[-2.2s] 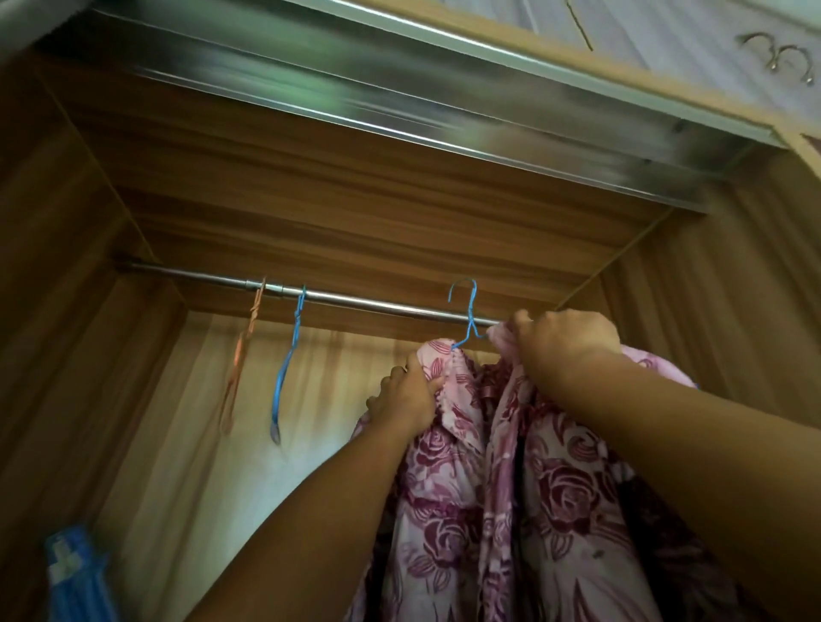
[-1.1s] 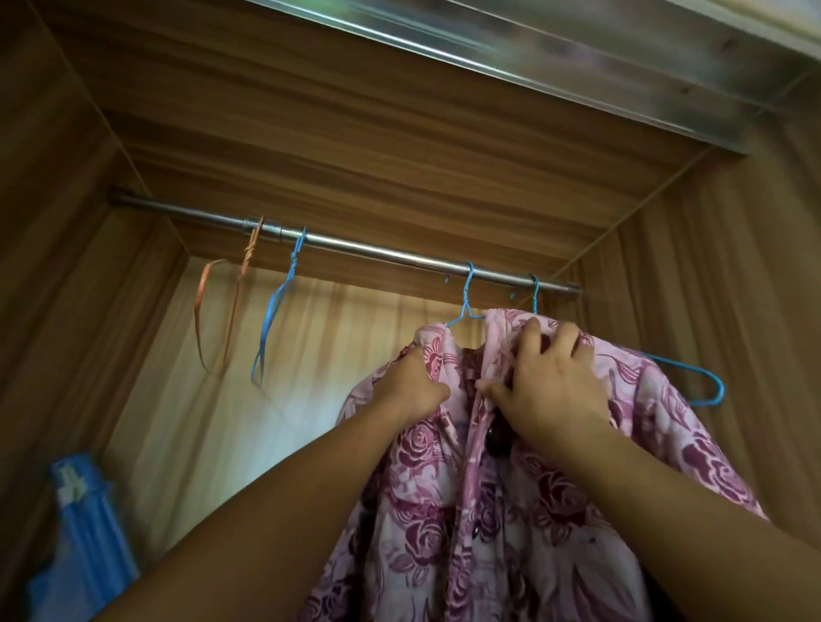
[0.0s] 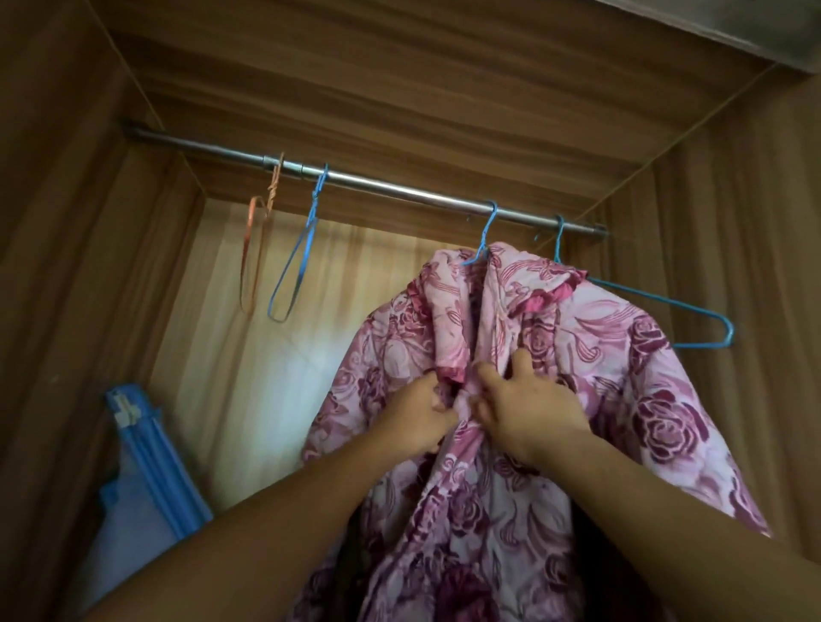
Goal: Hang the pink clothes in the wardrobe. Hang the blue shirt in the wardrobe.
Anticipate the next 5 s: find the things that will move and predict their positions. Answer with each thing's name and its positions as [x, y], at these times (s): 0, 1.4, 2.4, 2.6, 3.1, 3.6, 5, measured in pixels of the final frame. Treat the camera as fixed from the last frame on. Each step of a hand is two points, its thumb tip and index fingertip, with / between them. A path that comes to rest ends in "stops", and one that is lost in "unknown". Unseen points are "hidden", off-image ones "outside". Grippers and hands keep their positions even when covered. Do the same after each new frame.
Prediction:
pink floral jacket: [513, 378] [510, 590] hidden hidden hidden hidden hidden
left hand: [456, 412]/[460, 392] outside unknown
right hand: [474, 392]/[480, 362] outside unknown

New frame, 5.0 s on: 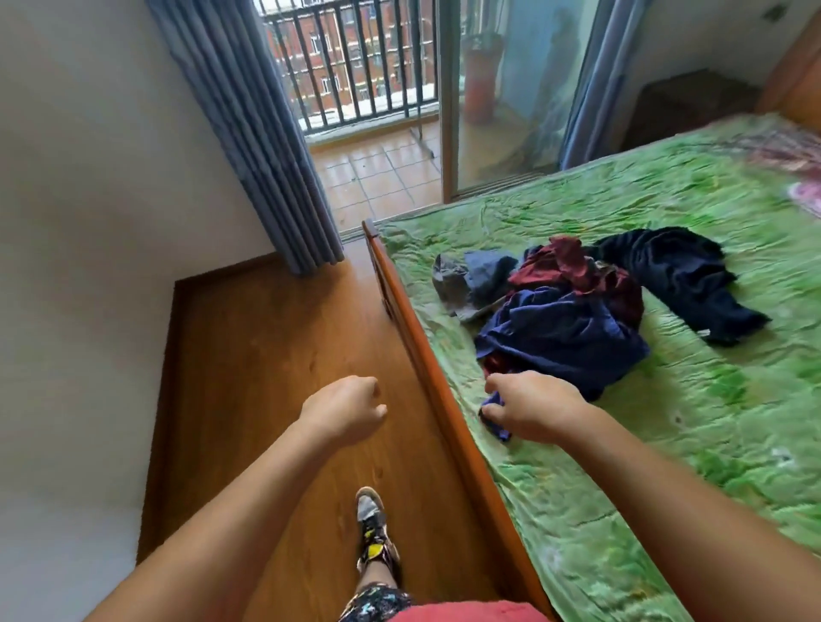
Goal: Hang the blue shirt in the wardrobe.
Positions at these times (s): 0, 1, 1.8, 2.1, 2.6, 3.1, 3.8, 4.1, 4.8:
blue button-up shirt: [562, 340] [562, 340] [562, 339] [555, 350] [567, 335] [610, 272] [648, 214] [669, 178] [633, 169]
left hand: [389, 401]/[380, 398] [500, 280]/[495, 283] [580, 292]/[586, 293] [579, 297]/[609, 299] [576, 293]/[586, 306] [662, 235]/[680, 237] [677, 99]/[686, 101] [640, 57]/[651, 60] [658, 23]/[680, 19]
right hand: [483, 401]/[487, 390] [577, 313]/[585, 318] [616, 328]/[627, 329] [602, 323]/[608, 336] [624, 317]/[633, 304] [725, 190]/[720, 166] outside outside outside

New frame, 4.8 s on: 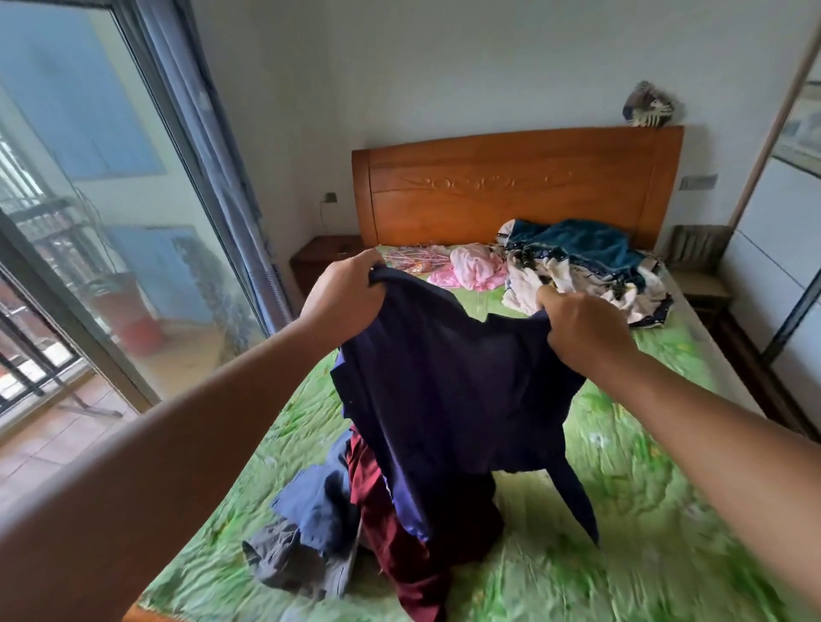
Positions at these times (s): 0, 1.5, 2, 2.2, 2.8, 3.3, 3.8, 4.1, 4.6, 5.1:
blue button-up shirt: [449, 391] hidden hidden outside outside outside outside outside outside outside
left hand: [372, 284]/[386, 275] outside outside outside outside outside outside outside outside outside

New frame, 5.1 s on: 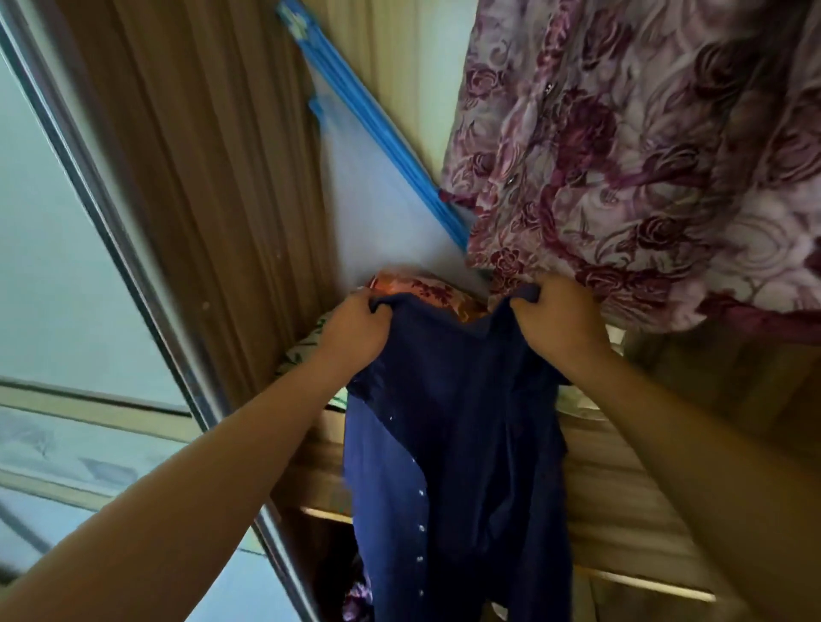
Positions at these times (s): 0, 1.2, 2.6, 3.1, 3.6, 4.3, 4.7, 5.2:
blue button-up shirt: [459, 455] [473, 364] hidden hidden hidden hidden hidden hidden
left hand: [380, 303]/[384, 309] [417, 245]/[411, 250] [348, 56]/[335, 60] [326, 2]/[319, 10] [327, 12]/[308, 32] [394, 4]/[399, 0] outside outside
right hand: [516, 296]/[530, 308] [551, 244]/[567, 230] outside outside outside unknown

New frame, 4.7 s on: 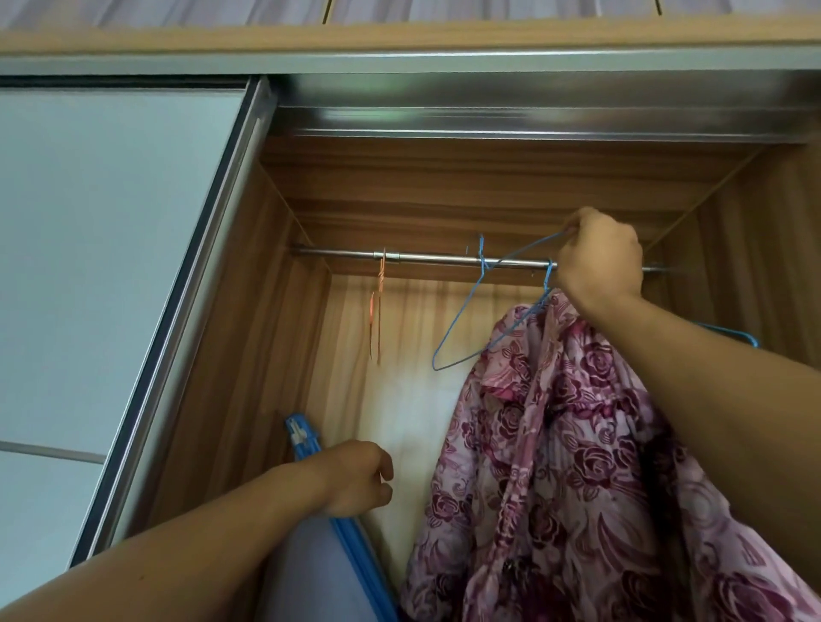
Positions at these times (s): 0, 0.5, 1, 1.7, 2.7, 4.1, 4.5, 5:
blue wire hanger: [491, 305] [508, 433] [446, 601] outside outside outside outside outside
left hand: [391, 483]/[392, 469] [432, 443]/[414, 429] [413, 545]/[422, 558] outside outside outside outside outside
right hand: [582, 244]/[568, 229] [572, 261]/[553, 264] [519, 420]/[520, 440] outside outside outside outside outside

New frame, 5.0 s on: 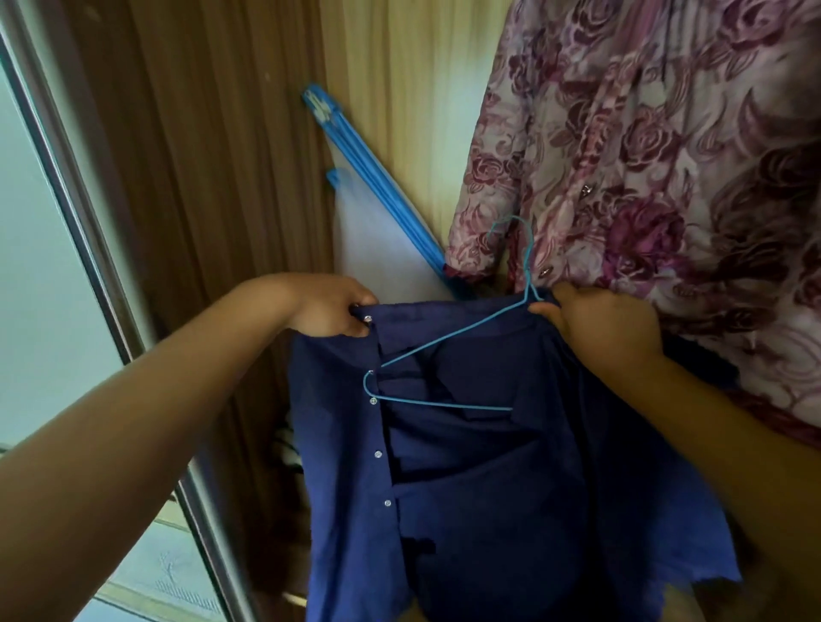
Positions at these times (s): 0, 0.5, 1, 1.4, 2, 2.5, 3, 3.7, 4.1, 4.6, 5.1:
blue button-up shirt: [494, 462] [468, 418] [487, 386] [498, 373] [515, 281] [559, 139] outside outside [642, 3] [616, 30] [604, 129]
blue wire hanger: [500, 353] [492, 260] [539, 247] [541, 216] [520, 110] outside outside outside outside stops
left hand: [368, 331]/[375, 333] [456, 302]/[472, 294] [362, 258]/[364, 250] [421, 241]/[438, 244] [451, 162]/[453, 164] [478, 5]/[472, 28] outside outside outside outside [426, 283]/[424, 275]
right hand: [538, 304]/[573, 306] [500, 252]/[529, 257] [571, 224]/[604, 233] [569, 194]/[602, 197] [548, 116]/[569, 123] outside outside outside outside outside [474, 283]/[507, 292]

